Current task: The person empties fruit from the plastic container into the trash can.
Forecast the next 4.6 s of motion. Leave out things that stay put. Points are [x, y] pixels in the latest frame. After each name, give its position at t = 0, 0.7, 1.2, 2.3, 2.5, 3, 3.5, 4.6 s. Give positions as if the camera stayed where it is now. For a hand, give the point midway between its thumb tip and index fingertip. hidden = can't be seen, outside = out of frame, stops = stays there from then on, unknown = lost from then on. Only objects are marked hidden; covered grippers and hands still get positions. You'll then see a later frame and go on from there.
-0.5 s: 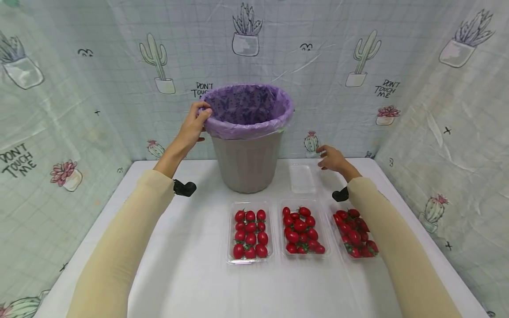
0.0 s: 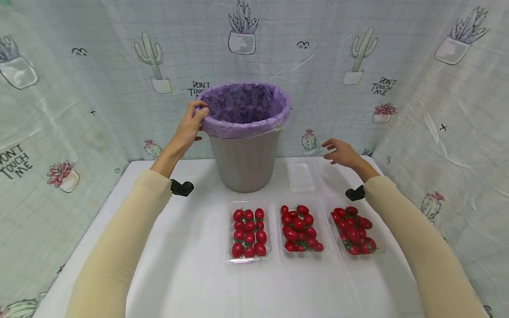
clear plastic container: [355, 230] [355, 230] [355, 230] [354, 230] [355, 228] [353, 217] [342, 196] [319, 133]
bunch of red cherry tomatoes: [353, 230] [353, 230] [353, 230] [352, 232] [353, 230] [352, 219] [340, 197] [317, 134]
right hand: [322, 151] [348, 178] [355, 197] [359, 209] [361, 207] [361, 196] [353, 175] [338, 112]

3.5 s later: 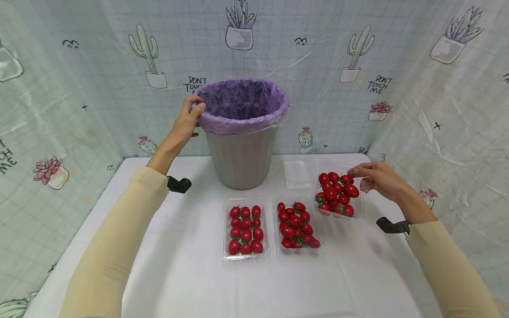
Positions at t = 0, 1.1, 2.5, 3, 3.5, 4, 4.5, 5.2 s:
clear plastic container: [339, 193] [317, 130] [266, 75] [261, 72] [258, 76] [258, 76] [258, 73] [254, 71]
bunch of red cherry tomatoes: [336, 194] [315, 131] [264, 80] [259, 77] [258, 81] [257, 79] [257, 78] [253, 76]
right hand: [350, 173] [336, 109] [293, 70] [288, 69] [286, 73] [286, 71] [287, 65] [282, 63]

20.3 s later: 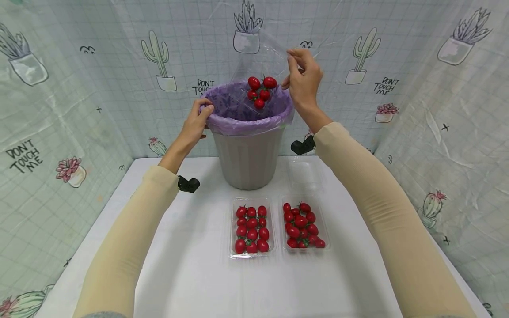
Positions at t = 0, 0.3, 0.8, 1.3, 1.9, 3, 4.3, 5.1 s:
clear plastic container: [262, 74] [262, 74] [262, 74] [262, 74] [261, 74] [260, 77] [285, 66] [317, 86]
right hand: [287, 52] [286, 52] [286, 52] [285, 52] [284, 53] [281, 51] [320, 55] [354, 74]

